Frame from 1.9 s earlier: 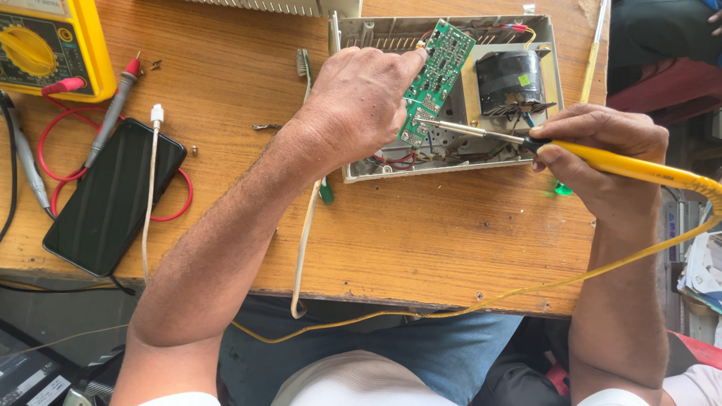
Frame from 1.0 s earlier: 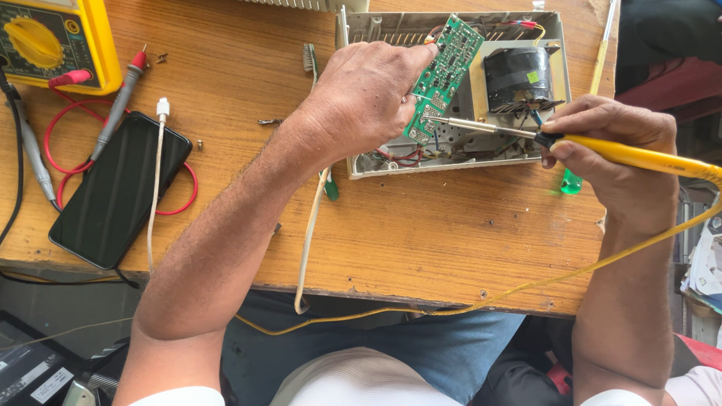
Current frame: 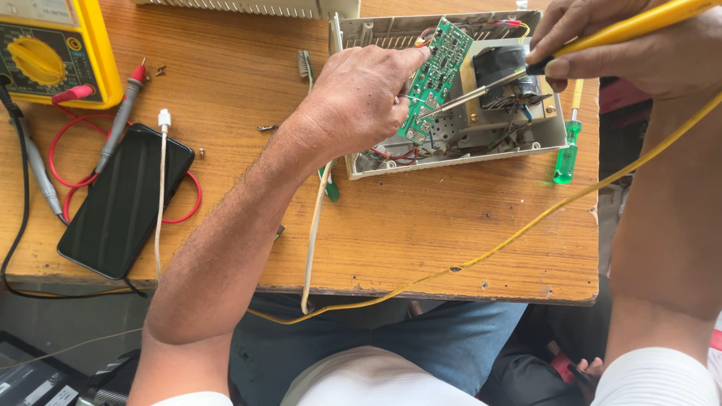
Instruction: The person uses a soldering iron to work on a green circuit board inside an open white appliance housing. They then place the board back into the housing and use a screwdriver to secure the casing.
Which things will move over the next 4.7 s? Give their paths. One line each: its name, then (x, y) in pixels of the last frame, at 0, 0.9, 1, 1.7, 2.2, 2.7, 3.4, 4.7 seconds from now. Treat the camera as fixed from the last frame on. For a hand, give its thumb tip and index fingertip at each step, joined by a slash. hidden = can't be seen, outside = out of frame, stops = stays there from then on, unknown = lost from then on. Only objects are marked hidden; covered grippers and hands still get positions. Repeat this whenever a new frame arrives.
yellow soldering iron: (575, 51) (579, 57) (579, 53) (596, 182) (555, 193) (542, 211) (530, 220) (523, 222)
right hand: (552, 67)/(535, 57) (556, 72)/(543, 55) (559, 67)/(541, 54) (570, 142)/(555, 156) (531, 166)/(526, 172) (511, 180)/(517, 180) (498, 186)/(510, 187) (488, 192)/(501, 190)

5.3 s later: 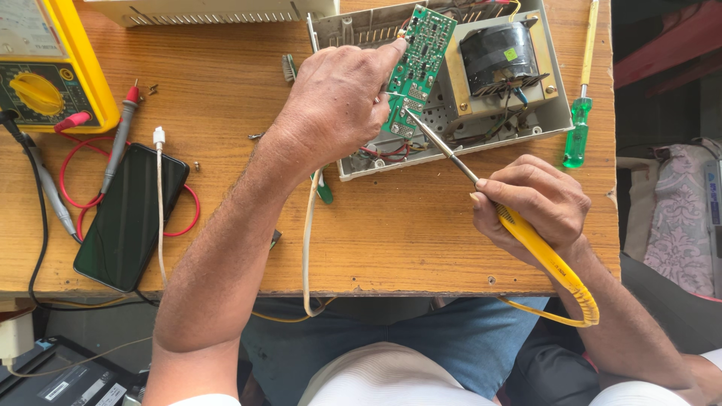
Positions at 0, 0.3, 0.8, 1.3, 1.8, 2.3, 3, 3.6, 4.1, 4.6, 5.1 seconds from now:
yellow soldering iron: (510, 219) (513, 219) (508, 219) (500, 228) (505, 231) (523, 218) (532, 206) stops
right hand: (473, 187)/(483, 184) (476, 189)/(489, 185) (476, 189)/(483, 186) (460, 208)/(469, 197) (461, 209)/(469, 198) (471, 202)/(479, 188) (479, 197)/(489, 183) stops

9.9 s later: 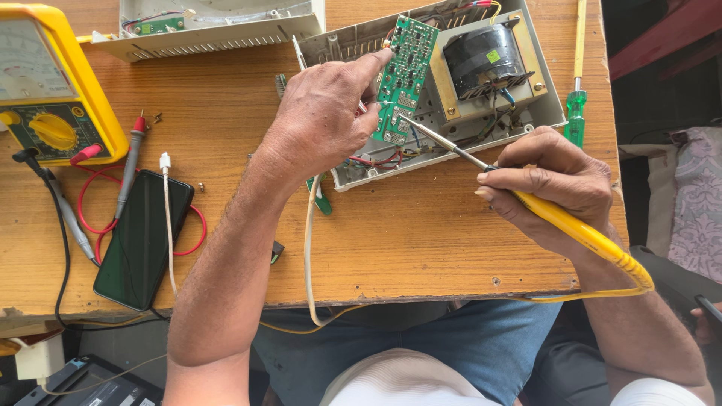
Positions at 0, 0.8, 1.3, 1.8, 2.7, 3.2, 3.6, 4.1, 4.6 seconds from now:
yellow soldering iron: (529, 202) (527, 200) (527, 199) (525, 201) (544, 197) (545, 203) (554, 201) (548, 199) (541, 187)
left hand: (368, 101)/(386, 52) (370, 101)/(387, 53) (371, 102)/(387, 53) (370, 103)/(386, 53) (371, 102)/(387, 51) (367, 112)/(387, 61) (372, 104)/(368, 98) (366, 107)/(370, 99) (376, 119)/(368, 106)
right hand: (477, 196)/(484, 182) (474, 194)/(482, 181) (474, 195)/(481, 181) (472, 197)/(479, 183) (490, 189)/(503, 173) (494, 191)/(499, 178) (504, 190)/(510, 174) (502, 188)/(507, 172) (498, 177)/(502, 165)

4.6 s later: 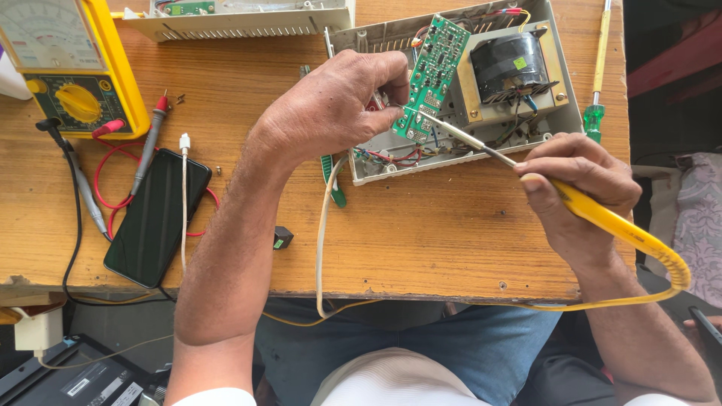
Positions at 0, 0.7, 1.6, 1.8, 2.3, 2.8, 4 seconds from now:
yellow soldering iron: (564, 192) (582, 195) (557, 177) (555, 176) (552, 176) (598, 172) (524, 155)
small red and white solder wire box: (377, 101) (377, 99) (383, 98) (383, 97) (383, 98) (382, 99) (396, 74)
left hand: (404, 114)/(397, 100) (392, 103)/(393, 102) (400, 98)/(398, 101) (398, 99)/(396, 98) (394, 99)/(395, 102) (394, 94)/(397, 96) (424, 73)/(416, 43)
right hand: (522, 179)/(526, 168) (546, 168)/(553, 162) (520, 159)/(522, 154) (517, 160)/(518, 155) (514, 160)/(517, 155) (574, 145)/(566, 146) (492, 147)/(521, 128)

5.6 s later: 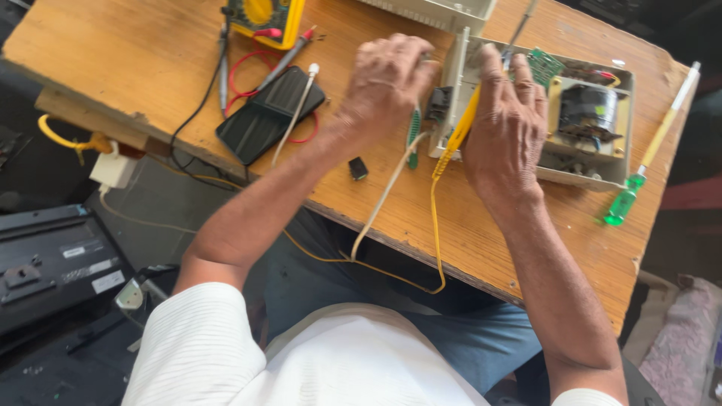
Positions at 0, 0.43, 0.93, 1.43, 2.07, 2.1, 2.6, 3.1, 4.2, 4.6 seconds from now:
yellow soldering iron: (478, 99) (468, 87) (264, 63) (60, 40) (135, 54) (136, 54) (145, 59) (145, 59) hidden hidden
green circuit board: (544, 68) (544, 68) (544, 68) (544, 68) (499, 72) (500, 72) (534, 63) (516, 52) (465, 56) (445, 59)
left hand: (429, 74)/(423, 59) (436, 127)/(449, 87) outside (50, 35)/(47, 26) (140, 59)/(127, 58) (143, 60)/(127, 60) (156, 76)/(127, 69) (187, 72)/(159, 47) (512, 58)/(517, 47) (509, 56)/(514, 45)
right hand: (488, 98)/(495, 45) (460, 101)/(496, 42) (462, 120)/(469, 79) (522, 104)/(533, 81) (521, 106)/(536, 83) (521, 105)/(536, 83) (534, 98)/(573, 60) (496, 98)/(556, 38) (483, 105)/(514, 69) (493, 99)/(508, 69)

